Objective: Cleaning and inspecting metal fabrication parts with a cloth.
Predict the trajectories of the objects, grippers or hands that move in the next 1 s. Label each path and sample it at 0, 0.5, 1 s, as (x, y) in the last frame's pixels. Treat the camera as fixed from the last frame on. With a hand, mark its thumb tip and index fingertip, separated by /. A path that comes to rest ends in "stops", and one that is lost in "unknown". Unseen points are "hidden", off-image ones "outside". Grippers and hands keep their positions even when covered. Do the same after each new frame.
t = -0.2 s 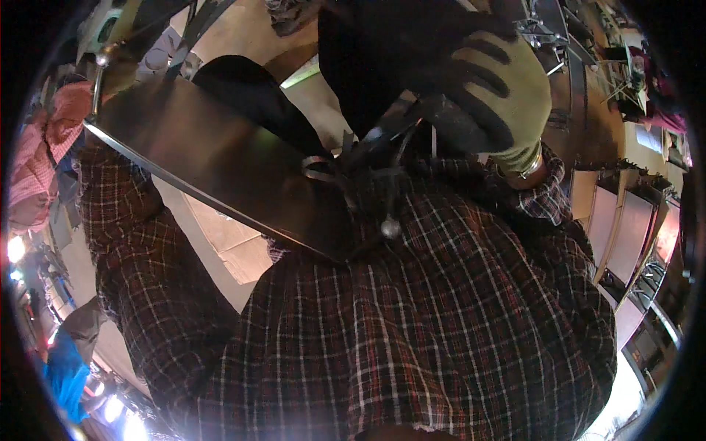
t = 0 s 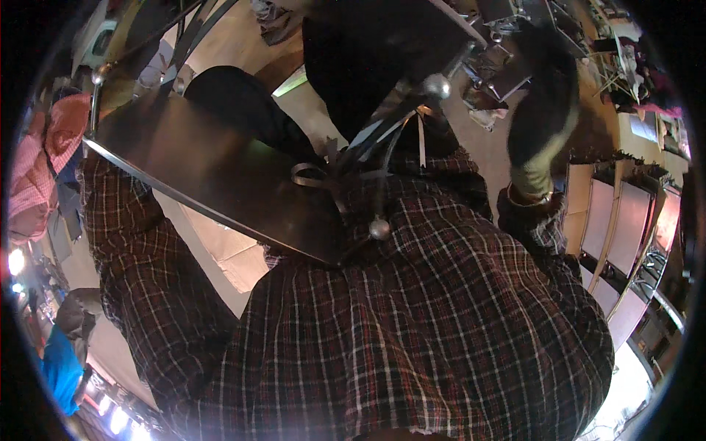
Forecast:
metal shelf rack with ball finials: (270, 121) (254, 113) (255, 116)
left hand: (287, 19)/(297, 4) (175, 9)/outside (135, 109)/(128, 91)
right hand: (558, 103)/(563, 71) (401, 64)/(403, 30) outside

